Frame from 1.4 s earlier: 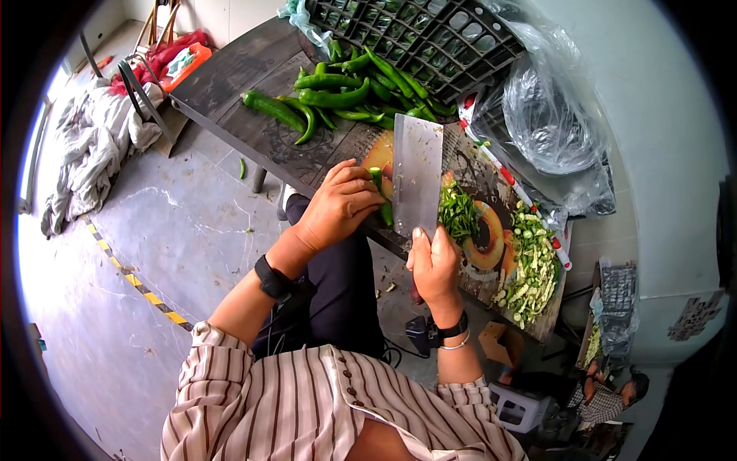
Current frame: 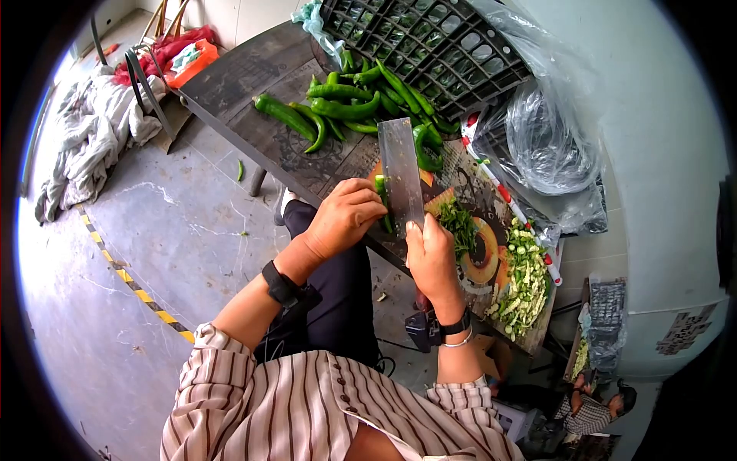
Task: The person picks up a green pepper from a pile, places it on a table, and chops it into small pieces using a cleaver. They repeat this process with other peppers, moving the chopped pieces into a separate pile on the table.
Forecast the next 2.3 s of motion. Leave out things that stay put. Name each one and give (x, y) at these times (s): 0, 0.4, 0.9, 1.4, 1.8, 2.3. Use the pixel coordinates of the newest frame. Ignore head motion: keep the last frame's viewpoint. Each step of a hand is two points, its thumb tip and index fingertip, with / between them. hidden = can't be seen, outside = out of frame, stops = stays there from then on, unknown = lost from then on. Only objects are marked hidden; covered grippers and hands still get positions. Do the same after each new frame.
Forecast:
steel cleaver: (403, 190) (399, 185) (398, 177) (386, 169) (393, 171) (404, 205)
left hand: (376, 214)/(384, 206) (379, 212)/(384, 203) (375, 201)/(378, 195) (373, 200)/(376, 193) (374, 199)/(377, 194) (379, 197)/(379, 195)
right hand: (406, 224)/(414, 229) (404, 217)/(412, 225) (404, 211)/(414, 219) (395, 198)/(402, 205) (397, 198)/(399, 210) (412, 232)/(417, 238)

